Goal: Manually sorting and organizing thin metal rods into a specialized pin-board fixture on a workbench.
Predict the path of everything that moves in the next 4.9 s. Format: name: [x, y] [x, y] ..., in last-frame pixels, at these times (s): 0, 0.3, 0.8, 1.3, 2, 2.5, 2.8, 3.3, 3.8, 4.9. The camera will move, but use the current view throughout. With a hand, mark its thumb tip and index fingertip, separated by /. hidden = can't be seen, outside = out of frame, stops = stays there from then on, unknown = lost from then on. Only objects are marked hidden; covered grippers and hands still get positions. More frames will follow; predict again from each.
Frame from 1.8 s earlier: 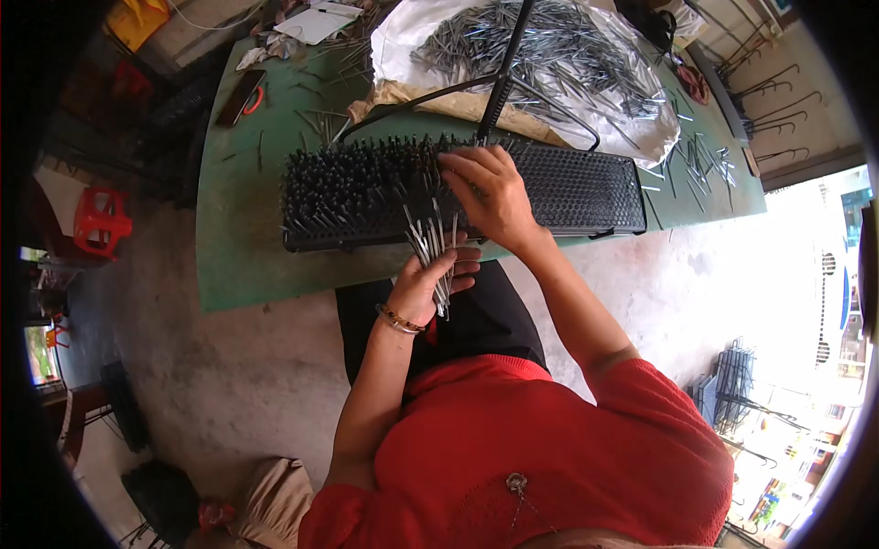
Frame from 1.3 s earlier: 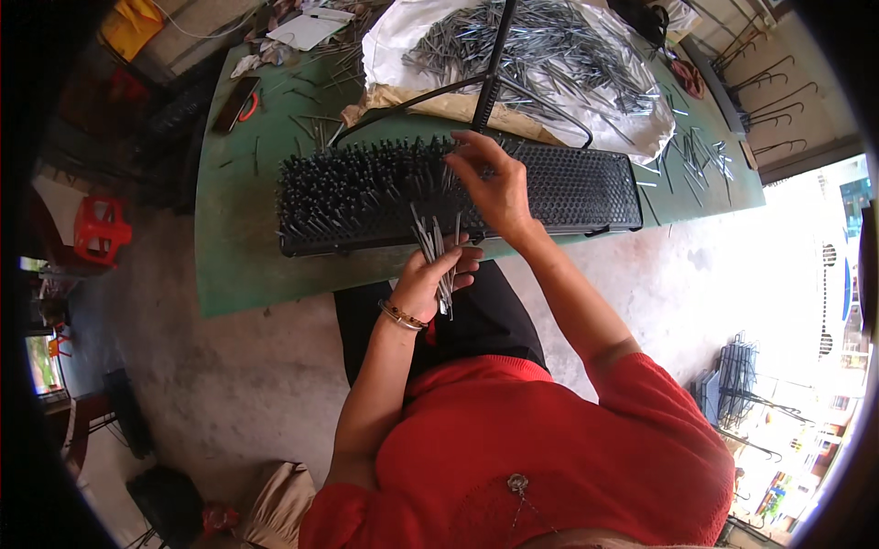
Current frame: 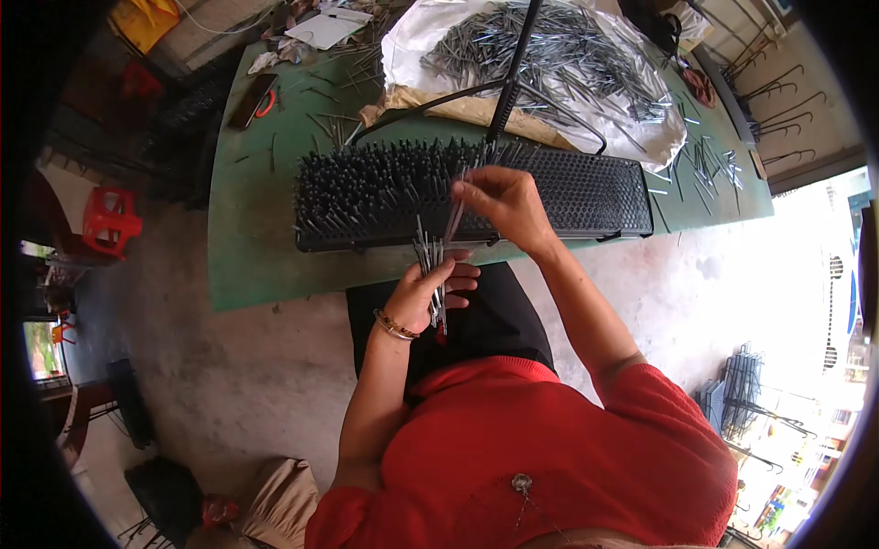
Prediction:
bundle of thin metal rods: [433, 268] [434, 270] [411, 283] [438, 294] [436, 287] [434, 282] [429, 287] stops
left hand: [450, 260]/[465, 256] [455, 266]/[464, 261] [424, 278]/[441, 275] [453, 288]/[470, 277] [454, 285]/[469, 280] [444, 270]/[461, 267] [439, 276]/[452, 271] [426, 273]/[440, 270] [432, 267]/[448, 257] [430, 271]/[443, 254]
right hand: [457, 194]/[456, 194] [440, 167]/[441, 152] [429, 190]/[421, 169] [452, 174]/[445, 150] [435, 262]/[432, 264] [454, 166]/[456, 162] [444, 170]/[449, 162] [431, 188]/[433, 174] [432, 188]/[430, 157] [437, 194]/[434, 174]

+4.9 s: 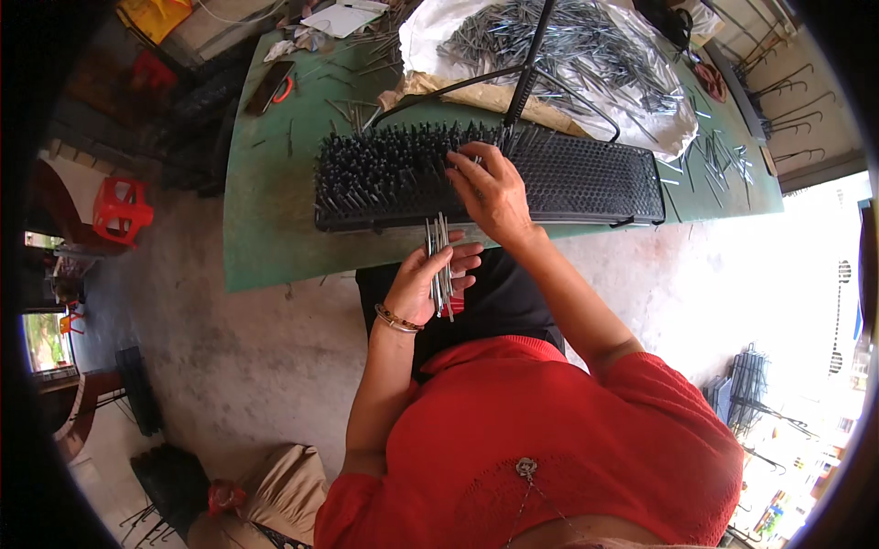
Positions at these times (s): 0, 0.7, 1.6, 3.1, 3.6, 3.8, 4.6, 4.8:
bundle of thin metal rods: [439, 266] [430, 271] [430, 271] [429, 262] [409, 252] [402, 242] [483, 246] [492, 249]
left hand: [448, 250]/[460, 234] [435, 251]/[448, 237] [435, 257]/[451, 238] [433, 239]/[447, 222] [406, 223]/[416, 204] [394, 212]/[404, 191] [481, 218]/[495, 209] [499, 223]/[510, 219]
right hand: [456, 175]/[453, 155] [441, 156]/[439, 146] [426, 178]/[419, 165] [447, 154]/[443, 140] [452, 197]/[436, 176] [459, 259]/[436, 245] [547, 174]/[554, 141] [529, 131]/[534, 110]

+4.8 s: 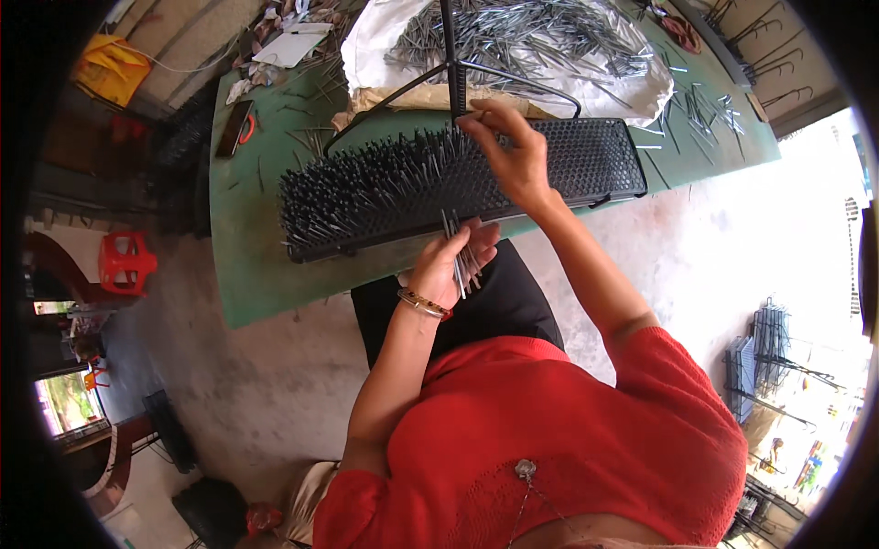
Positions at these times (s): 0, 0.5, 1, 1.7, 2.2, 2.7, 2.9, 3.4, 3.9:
bundle of thin metal rods: [460, 255] [444, 263] [443, 263] [457, 250] [448, 255] [448, 253] [449, 255] [455, 249] [475, 213]
left hand: [462, 228]/[474, 221] [451, 242]/[466, 235] [448, 242]/[467, 236] [466, 243]/[486, 238] [453, 238]/[473, 235] [450, 239]/[470, 235] [452, 240]/[470, 235] [459, 236]/[480, 230] [477, 235]/[493, 228]
right hand: [471, 129]/[472, 106] [453, 135]/[452, 114] [452, 136]/[452, 114] [454, 216]/[458, 225] [484, 123]/[486, 117] [465, 131]/[466, 121] [467, 136]/[464, 119] [466, 134]/[463, 120] [474, 194]/[476, 208]

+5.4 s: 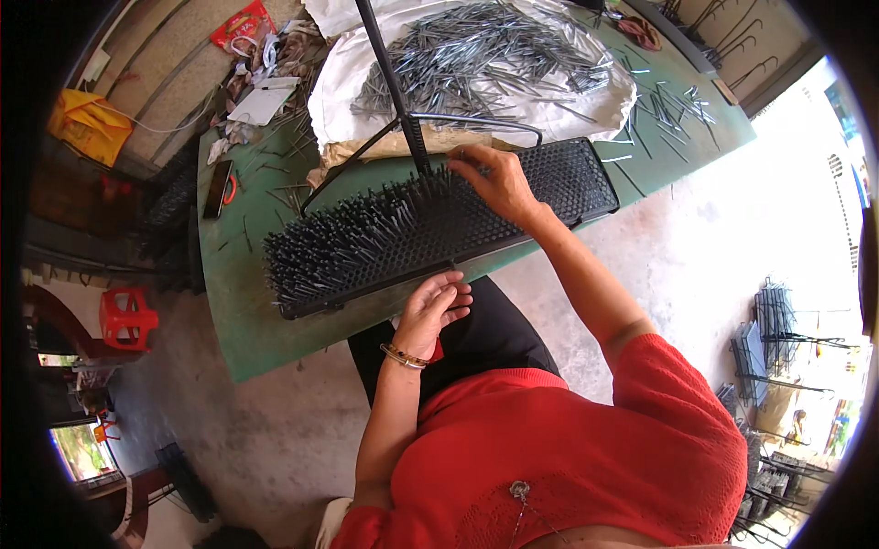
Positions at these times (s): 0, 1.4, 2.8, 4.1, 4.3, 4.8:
thick bundle of thin metal rods: hidden hidden hidden [535, 39] [508, 48] [504, 72]
left hand: [452, 289]/[460, 277] [433, 271]/[430, 255] [424, 284]/[425, 280] [552, 44]/[522, 64] [522, 35]/[524, 58] [483, 54]/[500, 64]
right hand: [456, 168]/[456, 156] [465, 184]/[463, 174] [453, 127]/[425, 100] [515, 57]/[523, 57] [509, 66]/[514, 63] [509, 86]/[502, 77]

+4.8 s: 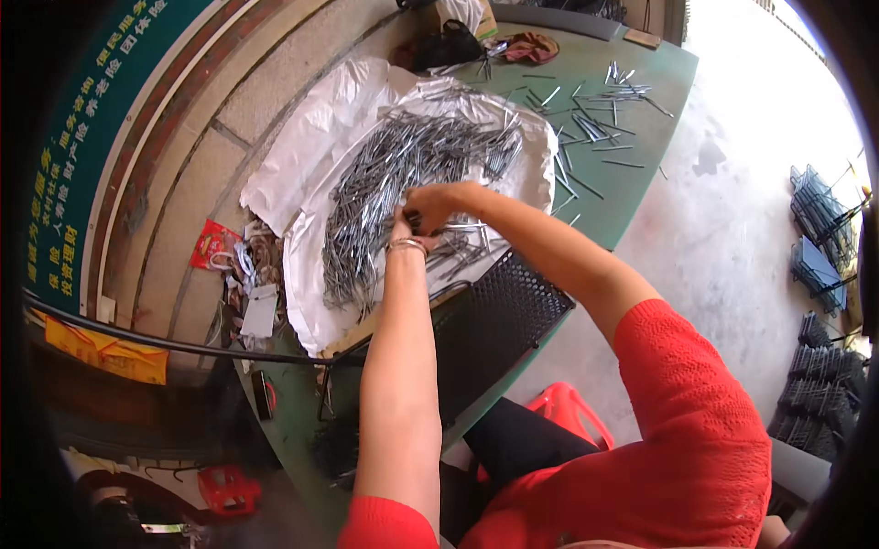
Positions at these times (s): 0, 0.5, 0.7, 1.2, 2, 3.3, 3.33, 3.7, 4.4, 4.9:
thick bundle of thin metal rods: [413, 213] [424, 200] [412, 201] [417, 300] [450, 439] hidden hidden [446, 452] [441, 447] [452, 447]
left hand: [389, 204]/[411, 199] [387, 180]/[398, 187] [396, 176]/[403, 182] [424, 280]/[436, 280] [459, 434]/[464, 425] unknown
right hand: [418, 235]/[411, 225] [452, 176]/[430, 181] [443, 179]/[427, 182] [438, 259]/[436, 287] [437, 406]/[446, 408] [397, 379]/[386, 367] [397, 379]/[386, 368] [400, 378]/[384, 371] [461, 448]/[446, 438] [404, 366]/[391, 355]

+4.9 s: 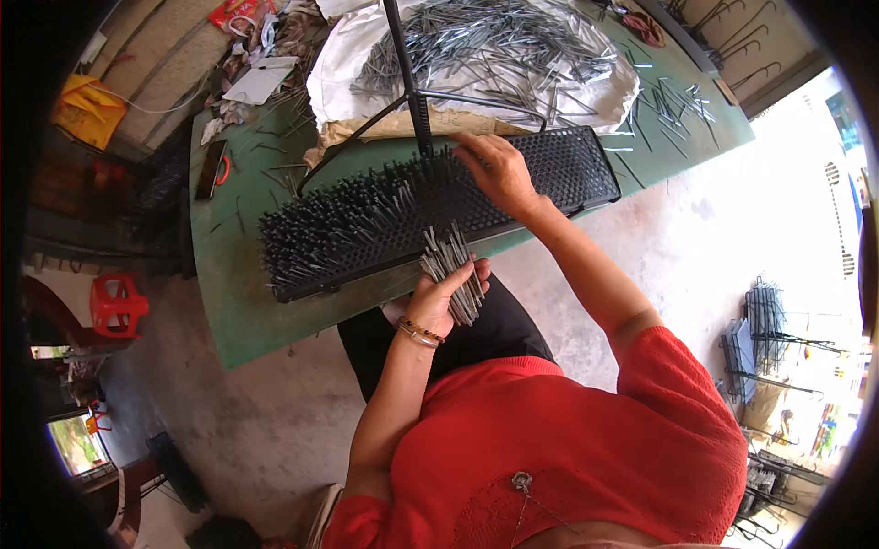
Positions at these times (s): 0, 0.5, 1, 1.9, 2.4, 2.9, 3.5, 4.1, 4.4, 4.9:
thick bundle of thin metal rods: [453, 273] [451, 275] [447, 273] [443, 278] [441, 280] [441, 279] [436, 279] [440, 279] stops
left hand: [470, 264]/[474, 258] [467, 265]/[472, 256] [464, 262]/[469, 247] [457, 268]/[463, 259] stops
right hand: [460, 156]/[455, 138] [454, 166]/[444, 148] [451, 223]/[461, 235] [446, 150]/[447, 145] [438, 158]/[440, 146] [439, 165]/[439, 154] [433, 174]/[425, 157] [425, 173]/[413, 167] [430, 178]/[421, 170] [430, 182]/[422, 169]

